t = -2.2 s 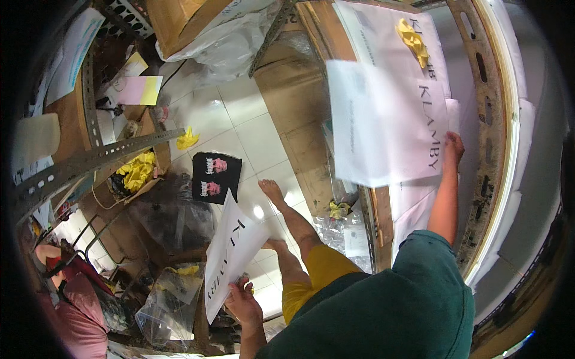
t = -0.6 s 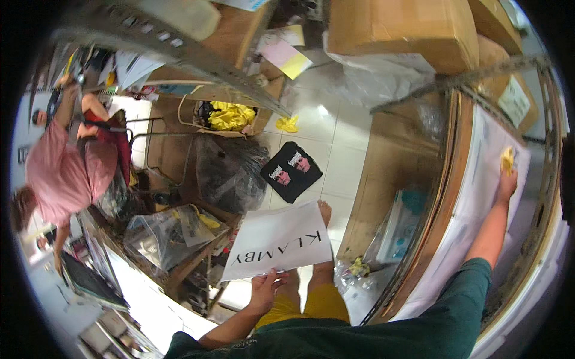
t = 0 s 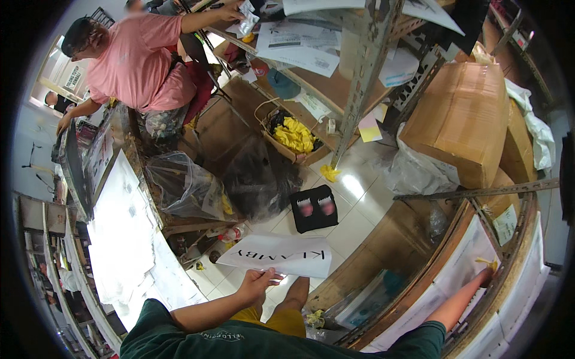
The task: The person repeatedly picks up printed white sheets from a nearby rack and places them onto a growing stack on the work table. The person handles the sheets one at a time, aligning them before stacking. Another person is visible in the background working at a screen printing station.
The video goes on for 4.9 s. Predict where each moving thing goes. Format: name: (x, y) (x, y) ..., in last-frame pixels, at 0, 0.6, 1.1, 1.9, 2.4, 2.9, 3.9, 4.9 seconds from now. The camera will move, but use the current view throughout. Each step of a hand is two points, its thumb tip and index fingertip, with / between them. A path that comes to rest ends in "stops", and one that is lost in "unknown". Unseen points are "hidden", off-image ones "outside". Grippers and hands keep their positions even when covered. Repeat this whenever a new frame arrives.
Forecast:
white KLAMBY printed sheet: (279, 255) (256, 257) (216, 232) (182, 234) (182, 246) (180, 252) (219, 247) (443, 255)
crumpled yellow scrap: (490, 264) (434, 241) (359, 277) (336, 228) (332, 221) (321, 213) hidden (343, 281)
left hand: (273, 270)/(280, 274) (250, 261)/(260, 264) (203, 236)/(213, 237) (170, 244)/(181, 242) (170, 256)/(178, 254) (148, 257)/(158, 254) (201, 261)/(227, 253) (272, 284)/(272, 287)
right hand: (495, 268)/(495, 266) (450, 243)/(447, 238) (355, 279)/(353, 279) (328, 240)/(331, 238) (323, 226)/(334, 230) (316, 233)/(311, 231) (224, 255)/(227, 251) (481, 285)/(482, 281)

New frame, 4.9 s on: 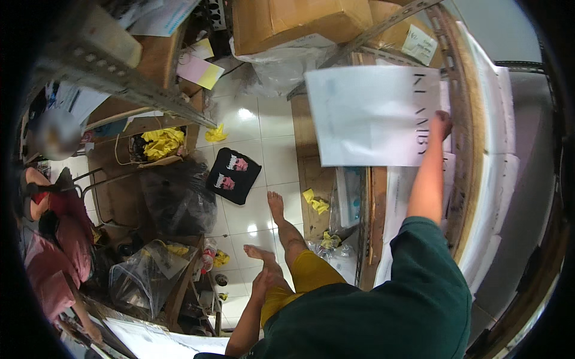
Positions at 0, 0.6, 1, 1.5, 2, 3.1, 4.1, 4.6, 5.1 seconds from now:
white KLAMBY printed sheet: (376, 117) (421, 120) (420, 117) (406, 115) stops
left hand: (266, 272)/(270, 271) (269, 273)/(268, 274) (265, 272)/(263, 274) (271, 268)/(270, 266) (274, 271)/(274, 265) (243, 358)/(233, 345) outside/(159, 351) outside outside
right hand: (438, 116)/(436, 112) (460, 120)/(460, 115) (461, 119)/(460, 114) (421, 115)/(427, 110) (399, 132)/(408, 124) (268, 237)/(262, 224) (314, 236)/(311, 224) (275, 327)/(268, 317) outside

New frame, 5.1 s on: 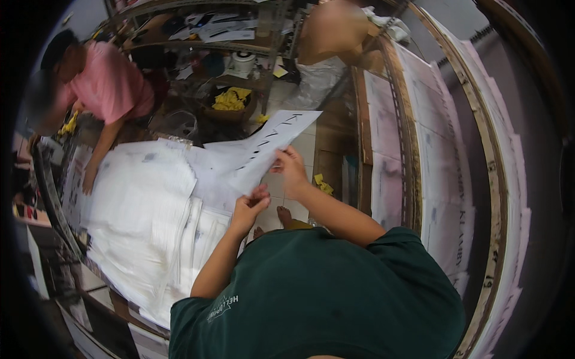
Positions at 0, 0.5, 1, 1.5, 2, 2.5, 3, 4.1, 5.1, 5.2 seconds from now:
white KLAMBY printed sheet: (265, 146) (330, 155) (358, 151) (365, 128) (355, 128) (340, 140) (340, 144) (350, 146) (349, 148) (351, 152)
white KLAMBY printed sheet: hidden hidden hidden hidden hidden hidden hidden (70, 202) (70, 202) (126, 191)
left hand: (266, 198)/(264, 188) (251, 215)/(251, 210) (250, 216)/(251, 212) (250, 217)/(250, 210) (261, 225)/(256, 216) (264, 225)/(258, 220) (255, 217)/(255, 231) (259, 213)/(258, 215) (122, 216)/(129, 211) (130, 205)/(136, 204)
right hand: (278, 152)/(275, 150) (355, 155)/(354, 144) (392, 141)/(385, 132) (408, 121)/(399, 111) (396, 119)/(390, 110) (369, 132)/(363, 121) (363, 137)/(360, 127) (368, 143)/(367, 133) (369, 148)/(367, 138) (369, 152)/(367, 141)

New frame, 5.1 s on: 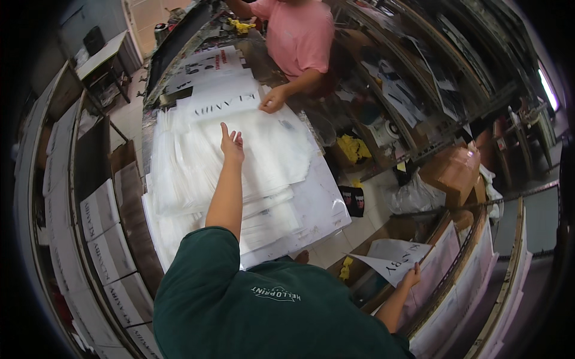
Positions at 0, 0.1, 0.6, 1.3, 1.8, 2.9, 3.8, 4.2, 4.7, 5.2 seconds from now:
white KLAMBY printed sheet: (393, 258) (390, 263) (357, 271) (361, 346) (373, 356) (357, 332) stops
white KLAMBY printed sheet: (225, 97) (245, 116) (336, 169) (384, 230) (347, 249) (355, 259) (329, 298) (336, 302) (344, 301) (341, 286)
left hand: (225, 126)/(230, 129) (238, 127)/(240, 133) (336, 177)/(337, 179) (368, 240)/(367, 242) (336, 247)/(333, 249) (340, 254)/(338, 256) (322, 291)/(323, 297) (283, 304)/(286, 304) (272, 270)/(272, 271) (243, 262)/(246, 259)
right hand: (411, 271)/(416, 263) (409, 273)/(414, 265) (392, 282)/(396, 275) (403, 346)/(403, 347) (405, 350)/(406, 351) (357, 301)/(363, 301) (324, 302)/(328, 297) (334, 301)/(340, 300) (345, 302)/(354, 296) (352, 286)/(356, 279)

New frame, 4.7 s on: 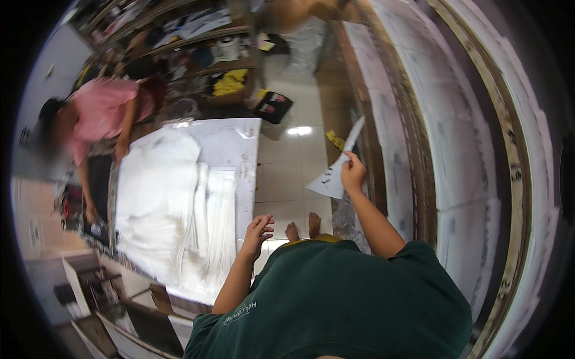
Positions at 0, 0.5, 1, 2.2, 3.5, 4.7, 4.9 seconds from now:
white KLAMBY printed sheet: (340, 166) (333, 155) (326, 144) (337, 151) (348, 188) (430, 201) (420, 195)
white KLAMBY printed sheet: hidden hidden hidden (86, 235) (185, 147) (339, 179) (333, 185)
left hand: (266, 219)/(272, 219) (243, 241)/(245, 236) (230, 235)/(231, 229) (207, 221)/(207, 215) (197, 158)/(205, 153) (317, 194)/(320, 195) (311, 201)/(315, 202)
right hand: (349, 164)/(347, 153) (342, 149)/(337, 140) (335, 137)/(331, 130) (344, 146)/(340, 137) (379, 193)/(379, 182) (463, 181)/(468, 180) (447, 181)/(453, 179)

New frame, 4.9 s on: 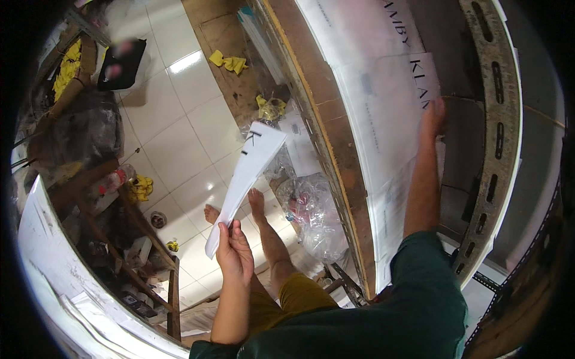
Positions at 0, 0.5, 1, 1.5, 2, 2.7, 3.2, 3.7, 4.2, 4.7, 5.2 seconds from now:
white KLAMBY printed sheet: (388, 121) (398, 181) stops
white KLAMBY printed sheet: (244, 182) (214, 252) hidden outside (284, 317) (301, 341) (289, 325) (294, 358) (310, 357) (328, 247) (381, 199)
left hand: (221, 225)/(228, 218) (211, 250)/(215, 240) (233, 323)/(234, 307) outside outside outside outside outside (70, 326)/(68, 317) (83, 336)/(76, 302) (203, 288)/(208, 252)
right hand: (431, 102)/(438, 98) (383, 148)/(387, 133) (252, 313)/(234, 291) (249, 176)/(230, 158) (256, 110)/(237, 88) (285, 133)/(264, 108) (284, 118)/(266, 92) (318, 135)/(299, 108) (382, 203)/(385, 189) (390, 221)/(392, 213) (432, 175)/(435, 173)

